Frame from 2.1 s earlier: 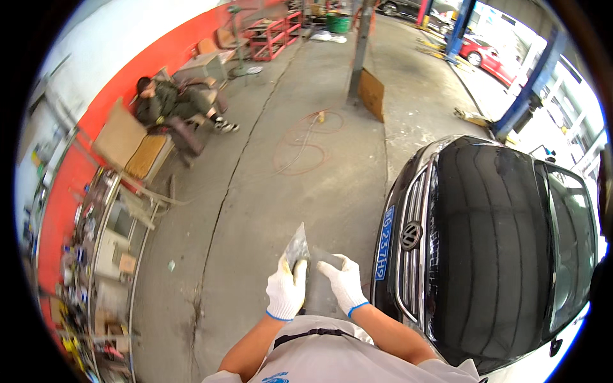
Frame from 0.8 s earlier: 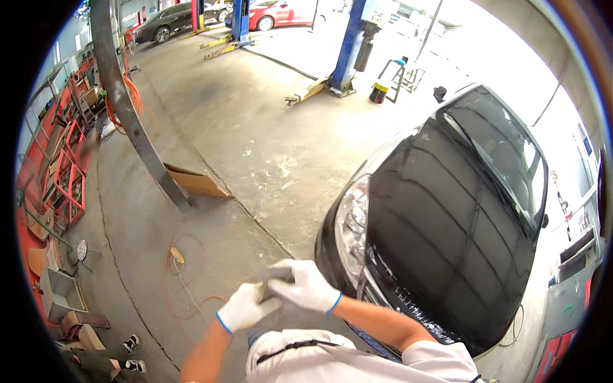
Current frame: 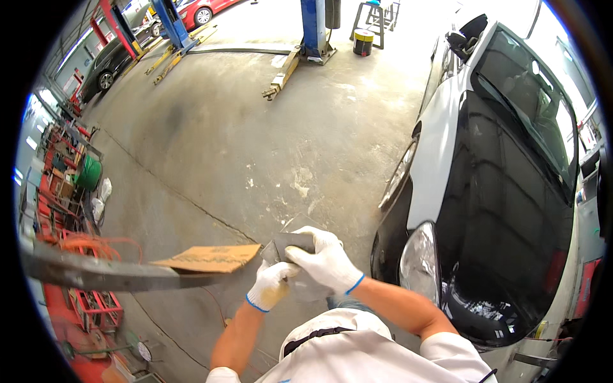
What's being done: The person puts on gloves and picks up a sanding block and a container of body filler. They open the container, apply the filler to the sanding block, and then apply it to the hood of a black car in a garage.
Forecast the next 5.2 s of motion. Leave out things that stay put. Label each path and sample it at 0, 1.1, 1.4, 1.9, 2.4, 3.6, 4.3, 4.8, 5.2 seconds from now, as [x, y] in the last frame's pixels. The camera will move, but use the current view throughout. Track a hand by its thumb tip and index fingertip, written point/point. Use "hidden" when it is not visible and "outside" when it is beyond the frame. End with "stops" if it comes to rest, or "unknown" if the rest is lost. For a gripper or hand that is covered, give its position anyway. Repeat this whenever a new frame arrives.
angled metal putty scraper: [271, 255] [329, 17] [343, 13] outside [385, 5] outside outside outside outside
rectangular metal putty scraper: [298, 251] [338, 23] [349, 11] [379, 1] [395, 1] [411, 0] outside stops
left hand: [298, 273]/[300, 269] [331, 20]/[329, 17] [341, 14]/[341, 14] outside [391, 2]/[391, 4] outside/[408, 1] outside/[407, 1] outside outside
right hand: [295, 246]/[296, 236] [339, 18]/[341, 18] [347, 8]/[348, 8] outside outside outside outside stops

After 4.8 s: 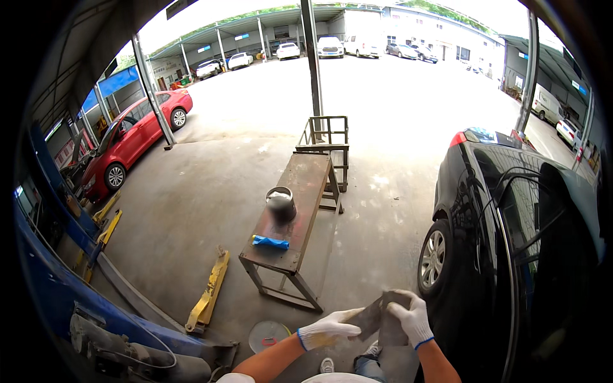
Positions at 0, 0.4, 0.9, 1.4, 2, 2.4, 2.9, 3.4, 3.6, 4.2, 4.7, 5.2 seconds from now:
angled metal putty scraper: [367, 319] [379, 262] [387, 245] [378, 252] [371, 235] [367, 252] [407, 247] [380, 237] [380, 234] [379, 250] [372, 273] [367, 271]
rectangular metal putty scraper: [394, 316] [394, 277] [417, 236] [404, 235] [387, 258] [382, 260] [410, 259] [397, 260] [395, 255] [395, 247] [387, 252] [380, 247]
left hand: [361, 330]/[368, 315] [382, 287]/[386, 277] [388, 269]/[392, 266] [377, 264]/[382, 261] [381, 244]/[378, 242] [373, 249]/[376, 252] [396, 246]/[403, 249] [388, 242]/[382, 235] [386, 238]/[380, 227] [384, 253]/[381, 241] [378, 263]/[378, 250] [374, 265]/[373, 250]
right hand: [386, 307]/[388, 295] [390, 261]/[388, 258] [403, 228]/[400, 227] [394, 229]/[392, 224] [388, 243]/[393, 240] [389, 245]/[391, 244] [414, 244]/[406, 244] [399, 247]/[399, 247] [396, 242]/[396, 243] [393, 238]/[393, 237] [387, 244]/[385, 243] [380, 242]/[379, 241]

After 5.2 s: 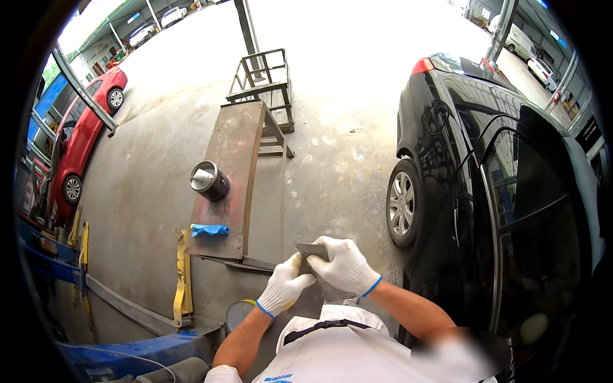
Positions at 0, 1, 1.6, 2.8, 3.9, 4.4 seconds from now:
angled metal putty scraper: [306, 285] [302, 259] [312, 261] [305, 293] [297, 243] [312, 257]
rectangular metal putty scraper: [317, 259] [333, 248] [315, 276] [319, 262] [316, 274] [332, 257]
left hand: [314, 278]/[311, 251] [305, 274]/[312, 257] [311, 272]/[313, 258] [310, 276]/[316, 270] [293, 241]/[293, 242] [304, 248]/[307, 249]
right hand: [315, 254]/[315, 246] [327, 230]/[331, 213] [312, 252]/[312, 249] [312, 253]/[312, 243] [317, 259]/[315, 254] [336, 241]/[337, 233]

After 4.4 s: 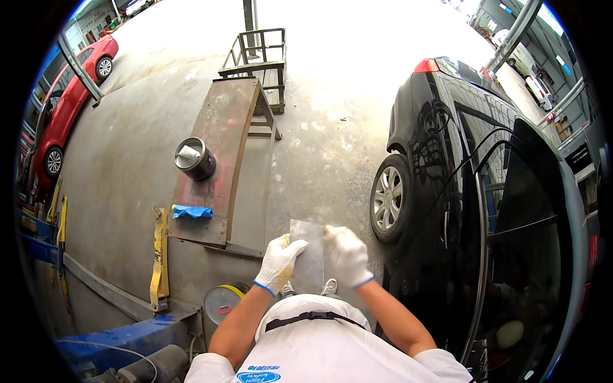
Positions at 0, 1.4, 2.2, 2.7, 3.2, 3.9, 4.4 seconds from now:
angled metal putty scraper: [307, 251] [300, 236] [309, 249] [304, 289] [306, 277] [303, 283] [304, 284]
rectangular metal putty scraper: [328, 251] [345, 250] [330, 252] [323, 254] [326, 246] [322, 241] [322, 236]
left hand: [300, 240]/[303, 242] [298, 250]/[284, 217] [310, 253]/[306, 243] [312, 266]/[314, 261] [306, 255]/[307, 247] stops
right hand: [333, 235]/[334, 227] [345, 243]/[338, 231] [322, 253]/[320, 249] [320, 255]/[320, 251] [320, 249]/[319, 244] [316, 243]/[317, 241] [317, 239]/[319, 238]

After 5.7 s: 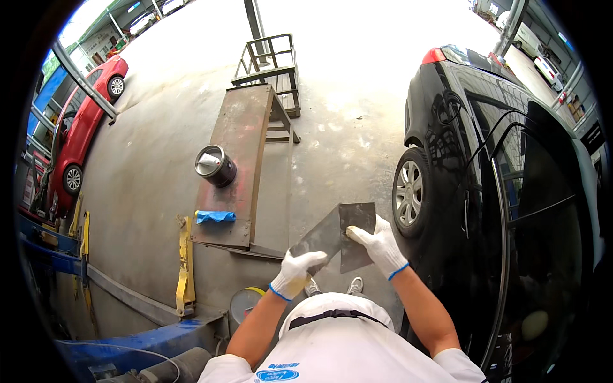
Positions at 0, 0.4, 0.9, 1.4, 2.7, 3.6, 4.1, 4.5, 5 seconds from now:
angled metal putty scraper: [319, 239] [312, 261] [314, 265] [315, 271] [322, 241] [326, 233] [331, 225] [331, 243] [324, 230]
rectangular metal putty scraper: [357, 235] [328, 247] [319, 255] [313, 253] [343, 247] [366, 247] [358, 240] stops
left hand: [320, 265]/[323, 249] [315, 276]/[322, 268] [319, 277]/[325, 265] [325, 276]/[327, 259] [294, 227]/[330, 228] [348, 242]/[338, 224] [338, 237]/[335, 224] [337, 249]/[337, 241] [327, 233]/[328, 226]
right hand: [353, 226]/[350, 217] [326, 247]/[325, 244] [319, 256]/[318, 253] [315, 255]/[314, 250] [336, 241]/[329, 238] [359, 240]/[359, 236] [351, 238]/[350, 234] [348, 241]/[347, 239] [348, 233]/[346, 232]

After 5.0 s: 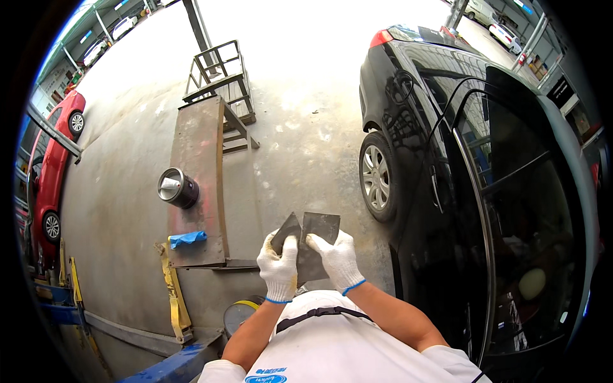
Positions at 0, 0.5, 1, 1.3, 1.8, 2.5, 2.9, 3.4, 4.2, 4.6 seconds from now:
angled metal putty scraper: [286, 235] [297, 275] [290, 248] [299, 280] [299, 282] [290, 237] [299, 282] [297, 255] [292, 243] [276, 240]
rectangular metal putty scraper: [319, 239] [312, 245] [314, 238] [315, 236] [317, 240] [319, 247] [304, 252] [321, 231] [309, 250] [311, 241]
left hand: [290, 237]/[290, 230] [299, 254]/[300, 247] [295, 246]/[290, 232] [298, 252]/[296, 240] [302, 257]/[300, 245] [303, 254]/[300, 249] [307, 276]/[308, 275] [304, 272]/[304, 248] [291, 277]/[289, 279] [281, 255]/[276, 238]
right hand: [311, 234]/[309, 233] [307, 242]/[307, 240] [305, 238]/[305, 238] [308, 235]/[307, 235] [311, 236]/[310, 236] [310, 248]/[309, 246] [305, 254]/[304, 249] [318, 226]/[318, 214] [296, 258]/[297, 250] [303, 243]/[303, 236]

